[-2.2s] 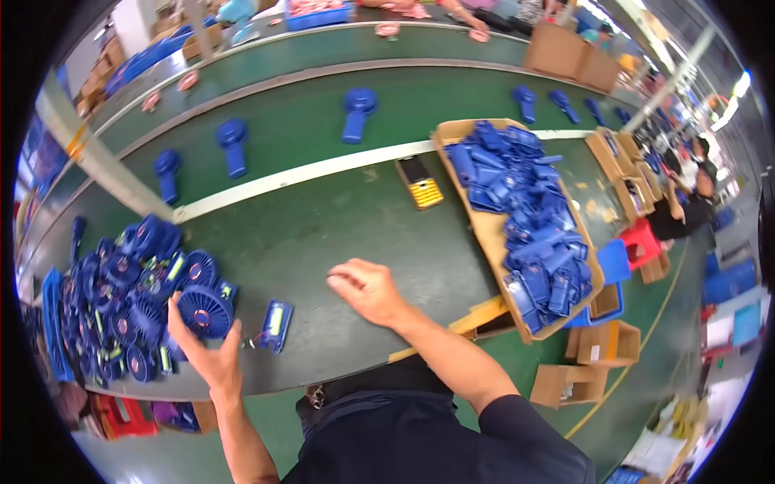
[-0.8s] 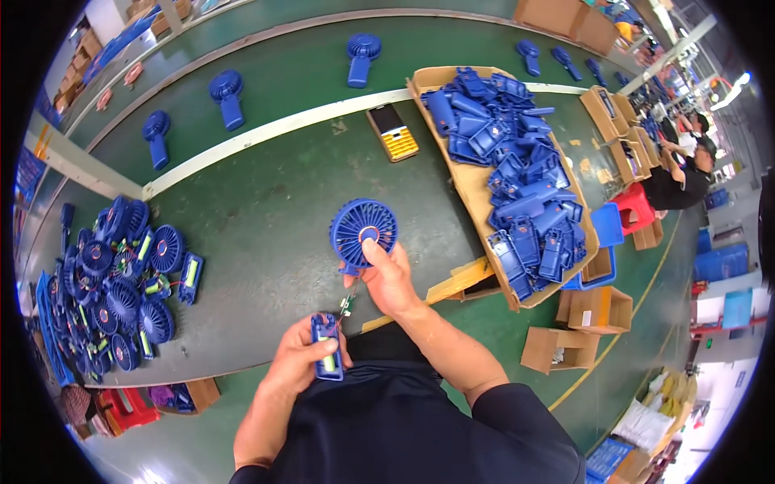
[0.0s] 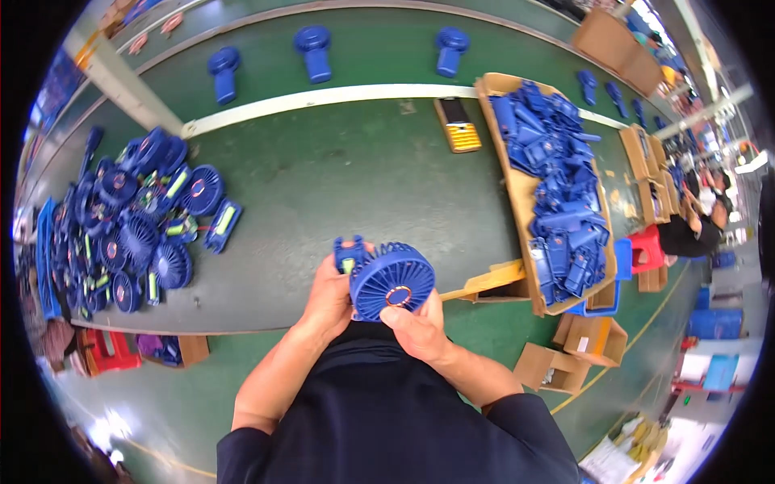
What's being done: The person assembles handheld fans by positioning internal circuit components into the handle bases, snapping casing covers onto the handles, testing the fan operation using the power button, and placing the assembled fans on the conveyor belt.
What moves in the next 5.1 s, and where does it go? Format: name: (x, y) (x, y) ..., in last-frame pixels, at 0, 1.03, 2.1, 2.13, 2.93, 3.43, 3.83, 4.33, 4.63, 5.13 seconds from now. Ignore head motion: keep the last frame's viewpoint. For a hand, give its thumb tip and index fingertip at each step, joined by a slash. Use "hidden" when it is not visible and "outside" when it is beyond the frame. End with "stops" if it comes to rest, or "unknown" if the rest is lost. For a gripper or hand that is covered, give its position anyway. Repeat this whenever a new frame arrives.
blue round fan head: (394, 283) (394, 242) (346, 227) (348, 227) (353, 231) (360, 232) (360, 232) (360, 232) (357, 230) (357, 225)
blue handle base with battery: (350, 257) (372, 300) (363, 302) (364, 302) (372, 300) (375, 304) (377, 302) (378, 301) (374, 299) (373, 296)
left hand: (369, 263)/(365, 246) (385, 289)/(391, 287) (346, 261)/(368, 265) (347, 261)/(369, 266) (361, 271)/(379, 267) (353, 268)/(376, 274) (358, 266)/(380, 272) (360, 266)/(382, 275) (361, 263)/(381, 271) (359, 260)/(381, 266)
right hand: (388, 308)/(384, 270) (387, 259)/(394, 235) (386, 286)/(379, 271) (385, 287)/(374, 274) (384, 293)/(376, 289) (383, 288)/(380, 283) (386, 278)/(384, 274) (389, 280)/(385, 276) (387, 281)/(380, 271) (388, 267)/(379, 263)

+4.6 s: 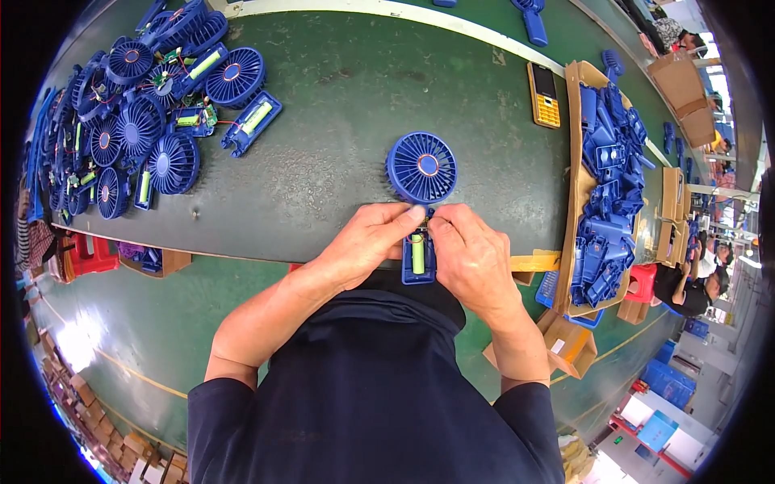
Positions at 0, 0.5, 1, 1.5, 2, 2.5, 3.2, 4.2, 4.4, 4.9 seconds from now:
blue round fan head: (423, 168) (423, 163) (425, 166) (427, 170) (418, 158) (411, 152) (405, 149) (406, 149) (403, 150) (400, 151)
blue handle base with battery: (419, 252) (417, 247) (418, 252) (416, 253) (421, 242) (419, 225) (420, 220) (420, 231) (419, 230) (417, 237)
left hand: (418, 208)/(433, 222) (417, 204)/(433, 216) (420, 207)/(434, 221) (420, 215)/(430, 225) (417, 205)/(431, 208) (413, 202)/(427, 199) (414, 196)/(428, 197) (411, 198)/(428, 195) (411, 196)/(428, 191) (406, 204)/(424, 197)
right hand: (440, 236)/(437, 223) (446, 220)/(433, 212) (431, 219)/(428, 212) (429, 229)/(429, 217) (438, 222)/(444, 204) (410, 234)/(419, 221) (419, 230)/(420, 227) (422, 220)/(433, 211) (421, 218)/(442, 187) (421, 221)/(424, 189)

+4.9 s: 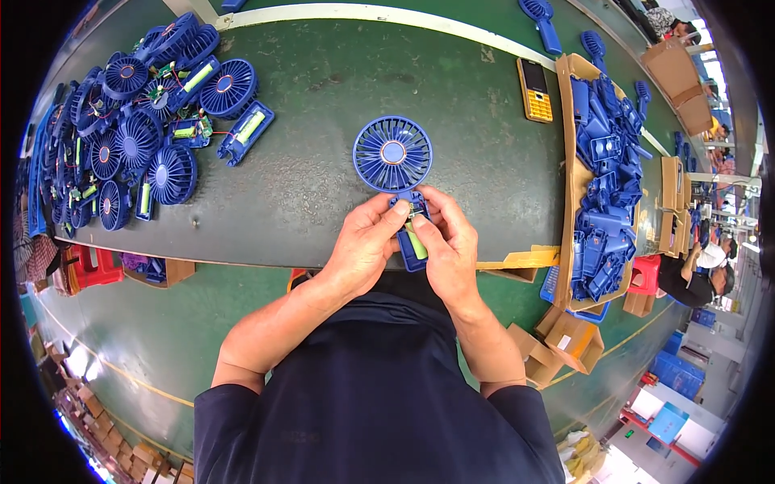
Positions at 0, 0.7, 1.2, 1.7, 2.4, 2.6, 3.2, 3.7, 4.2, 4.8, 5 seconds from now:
blue round fan head: (392, 154) (388, 152) (393, 152) (391, 154) (396, 151) (393, 154) (387, 167) (397, 168) stops
blue handle casing cover: hidden hidden hidden hidden (597, 233) (595, 228) (469, 204) (451, 225) (432, 232) (428, 236) (427, 239)
left hand: (401, 205)/(419, 198) (398, 198)/(420, 197) (400, 202)/(418, 199) (397, 197)/(410, 198) (406, 195)/(422, 198) (402, 197)/(419, 200) (399, 206)/(421, 208) (385, 195)/(431, 196) (384, 197)/(437, 199) (411, 211)/(433, 206) (411, 214)/(432, 211)
right hand: (416, 221)/(418, 189) (440, 219)/(428, 199) (424, 227)/(430, 201) (422, 230)/(428, 207) (610, 245)/(617, 228) (608, 241)/(613, 228) (471, 216)/(492, 191) (446, 236)/(468, 210) (427, 243)/(445, 216) (422, 245)/(440, 220) (424, 252)/(444, 226)

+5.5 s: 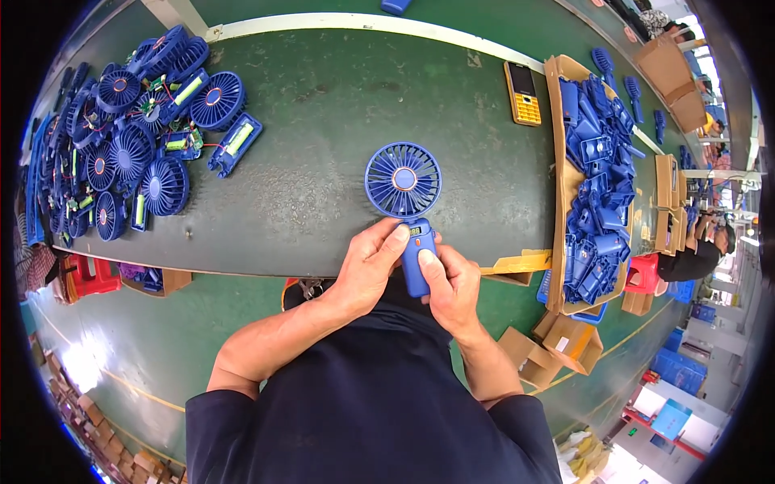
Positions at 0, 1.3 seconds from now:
blue round fan head: (403, 180) (390, 161)
blue handle base with battery: (415, 260) (403, 247)
blue handle casing cover: (419, 258) (408, 245)
left hand: (404, 229)/(424, 230) (382, 230)/(411, 210)
right hand: (425, 252)/(421, 264) (422, 256)/(396, 263)

